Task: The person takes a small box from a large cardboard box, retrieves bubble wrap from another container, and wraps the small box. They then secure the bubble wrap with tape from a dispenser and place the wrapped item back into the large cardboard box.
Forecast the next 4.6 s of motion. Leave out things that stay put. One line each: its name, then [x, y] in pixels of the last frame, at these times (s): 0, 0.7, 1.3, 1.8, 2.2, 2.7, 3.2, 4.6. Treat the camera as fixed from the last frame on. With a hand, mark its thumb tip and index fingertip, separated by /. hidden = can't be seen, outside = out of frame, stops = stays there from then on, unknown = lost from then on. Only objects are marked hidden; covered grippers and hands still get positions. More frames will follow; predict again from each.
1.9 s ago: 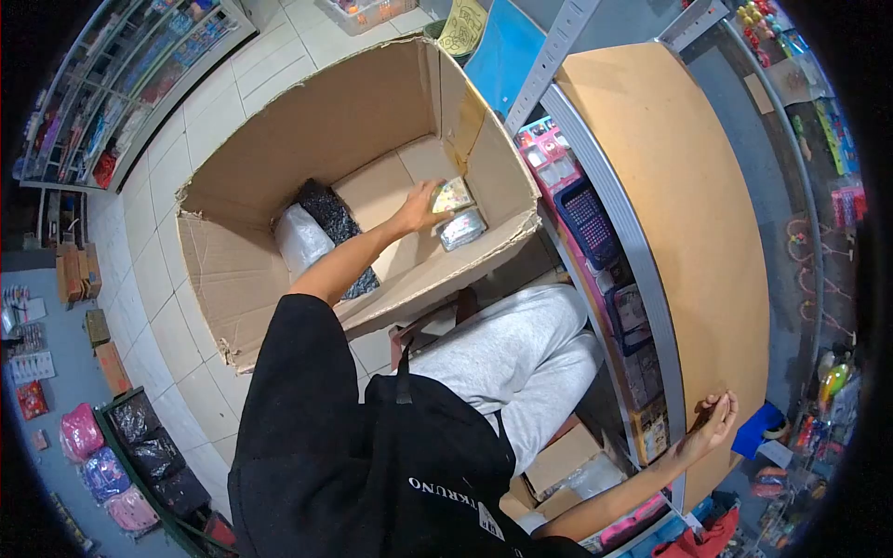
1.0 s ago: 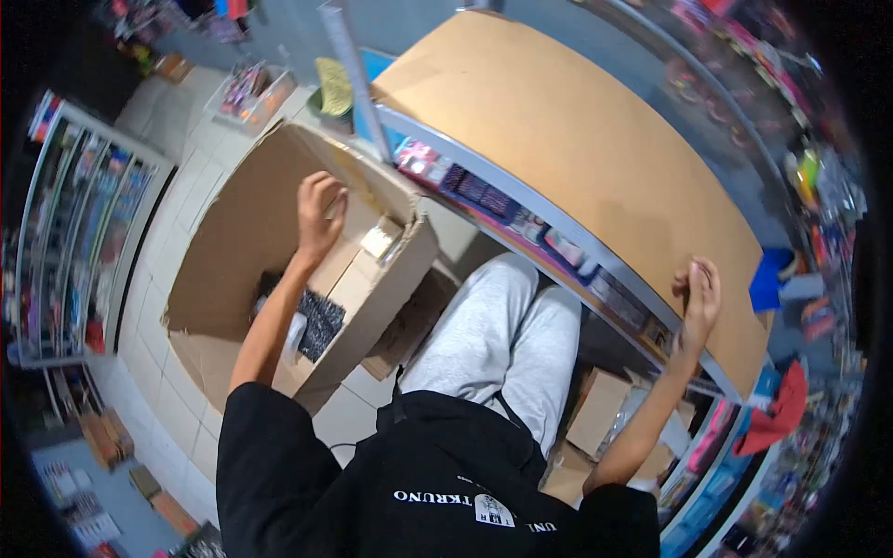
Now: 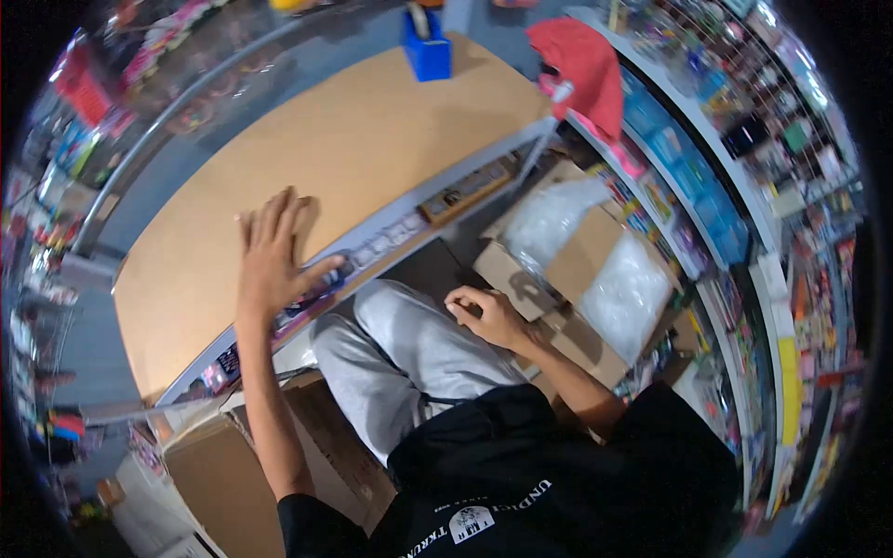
clear bubble wrap sheet: [548, 223] [548, 223] [576, 224] [540, 221] [537, 225] [537, 225] [537, 225] [519, 229]
clear bubble wrap sheet: hidden hidden hidden hidden [568, 185] [593, 164] [634, 153] [609, 181]
right hand: [452, 309]/[450, 303] [548, 238]/[562, 231] [609, 225]/[611, 226] [578, 201]/[597, 183] [574, 200]/[571, 193] [638, 176]/[638, 177] [668, 160]/[665, 163] [623, 221]/[622, 214]

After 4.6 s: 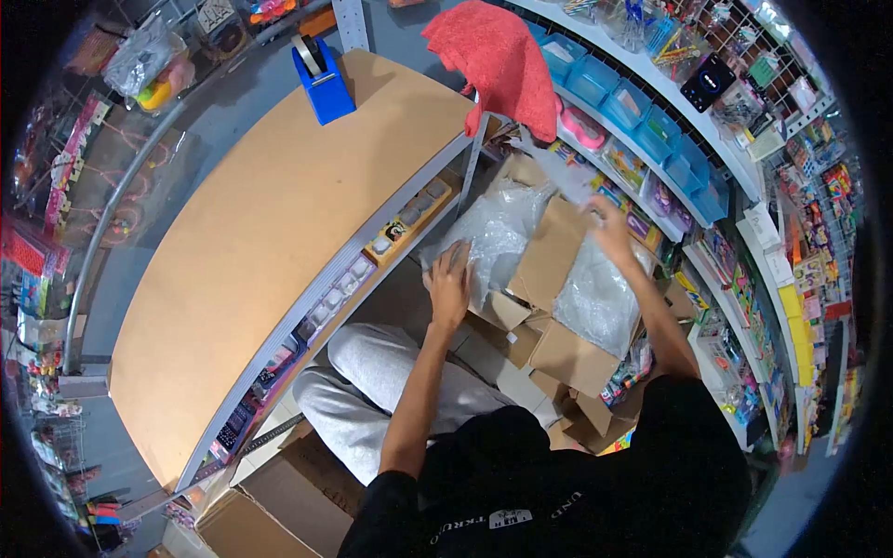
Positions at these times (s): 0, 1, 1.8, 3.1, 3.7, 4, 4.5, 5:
clear bubble wrap sheet: [470, 248] [438, 262] [438, 265] [381, 393] [327, 382] [212, 382] [160, 379] [189, 341]
clear bubble wrap sheet: [561, 173] [503, 245] stops
left hand: [471, 266]/[467, 246] [468, 273]/[450, 264] [449, 290]/[446, 284] [348, 369]/[357, 347] [308, 411]/[289, 379] [166, 402]/[154, 387] [139, 412]/[131, 404] [184, 373]/[180, 360]
right hand: [585, 212]/[583, 204] [482, 290]/[476, 256] [474, 273]/[473, 266] [371, 358]/[368, 338] [346, 352]/[347, 330] [284, 305]/[270, 277] [219, 286]/[210, 279] [283, 323]/[266, 305]

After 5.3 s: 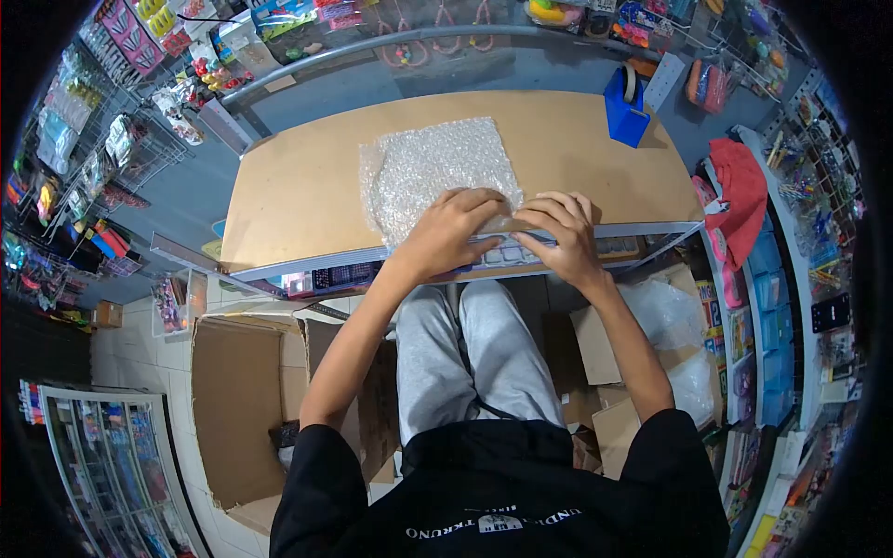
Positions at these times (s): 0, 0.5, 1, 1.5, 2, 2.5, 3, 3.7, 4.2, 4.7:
left hand: [499, 243]/[505, 209] [506, 227]/[504, 212] [500, 218]/[502, 212] [504, 220]/[502, 211] [500, 215]/[503, 206] [509, 222]/[504, 211] [516, 235]/[508, 219] [508, 218]/[505, 190] [436, 213]/[436, 177] [447, 181]/[448, 153]
right hand: [519, 237]/[520, 216] [524, 228]/[524, 219] [524, 230]/[516, 218] [535, 238]/[516, 226] [537, 245]/[515, 232] [548, 280]/[552, 267] [575, 252]/[571, 244] [576, 246]/[568, 239] [538, 273]/[541, 268] [466, 180]/[473, 145]

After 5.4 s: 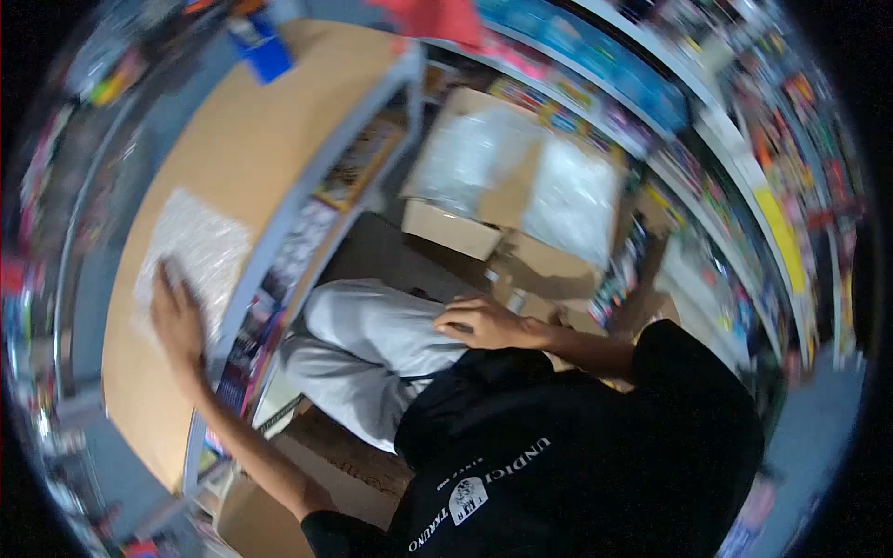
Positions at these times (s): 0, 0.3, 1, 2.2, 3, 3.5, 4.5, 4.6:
clear bubble wrap sheet: [193, 265] [193, 265] [193, 265] [193, 261] [182, 303] [179, 291] [197, 273] [196, 274]
small light blue box: hidden hidden hidden [612, 164] [168, 268] [174, 277] [169, 283] [169, 283]
left hand: [177, 283]/[162, 262] [176, 278]/[161, 259] [176, 279]/[163, 261] [162, 288]/[148, 272] [184, 332]/[165, 320] [178, 309]/[142, 281] stops
right hand: [442, 331]/[438, 327] [575, 285]/[570, 278] [622, 265]/[614, 278] [630, 162]/[605, 143] [188, 284]/[161, 252] [206, 287]/[166, 248] [161, 226]/[163, 191] [162, 227]/[165, 193]

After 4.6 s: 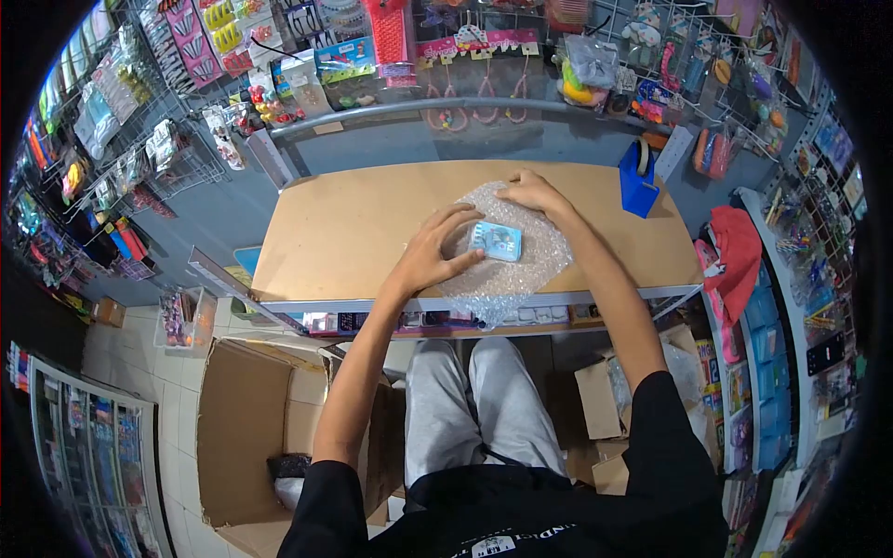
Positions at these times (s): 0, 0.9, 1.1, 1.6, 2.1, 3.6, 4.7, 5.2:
left hand: [480, 253]/[480, 218] [425, 247]/[406, 249] [424, 239]/[411, 243] [496, 233]/[488, 228] [498, 250]/[499, 243] [475, 252]/[470, 234] [453, 261]/[488, 238] [474, 261]/[488, 237]
right hand: [496, 196]/[511, 179] [507, 261]/[506, 224] [511, 261]/[511, 226] [511, 261]/[512, 227] [511, 261]/[511, 227] [500, 239]/[500, 232] [530, 294]/[522, 273] [503, 295]/[506, 267]

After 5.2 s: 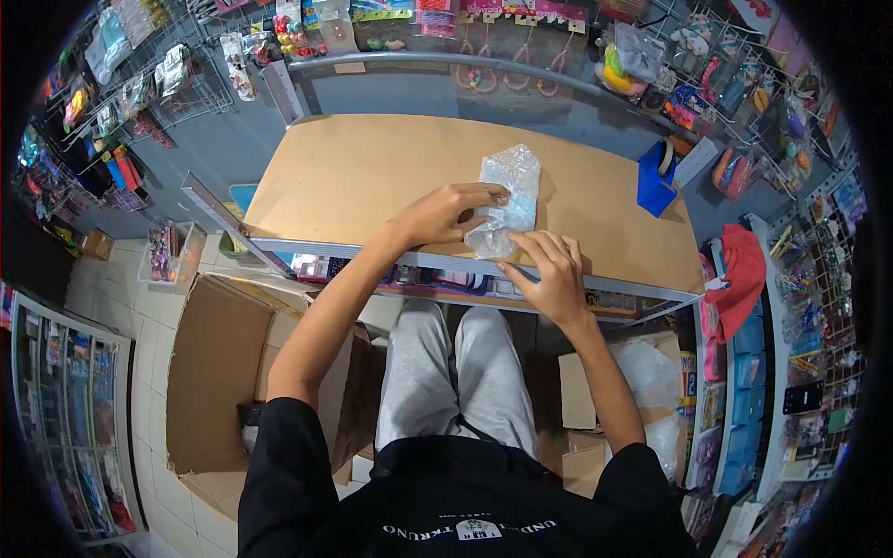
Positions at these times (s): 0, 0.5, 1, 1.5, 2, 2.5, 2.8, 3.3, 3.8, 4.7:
left hand: [484, 224]/[503, 202] [470, 226]/[504, 201] [501, 218]/[500, 196] [503, 205]/[493, 192] [507, 189]/[497, 185] [500, 195]/[489, 195] [500, 186]/[495, 189] [494, 174]/[487, 180] [497, 172]/[494, 172] [500, 236]/[498, 190]
right hand: [509, 264]/[517, 235] [522, 234]/[525, 222] [526, 211]/[532, 210] [529, 195]/[530, 196] [526, 193]/[531, 198] [525, 195]/[529, 201] [526, 197]/[531, 200] [527, 196]/[531, 200] [529, 196]/[534, 200] [530, 198]/[525, 190]

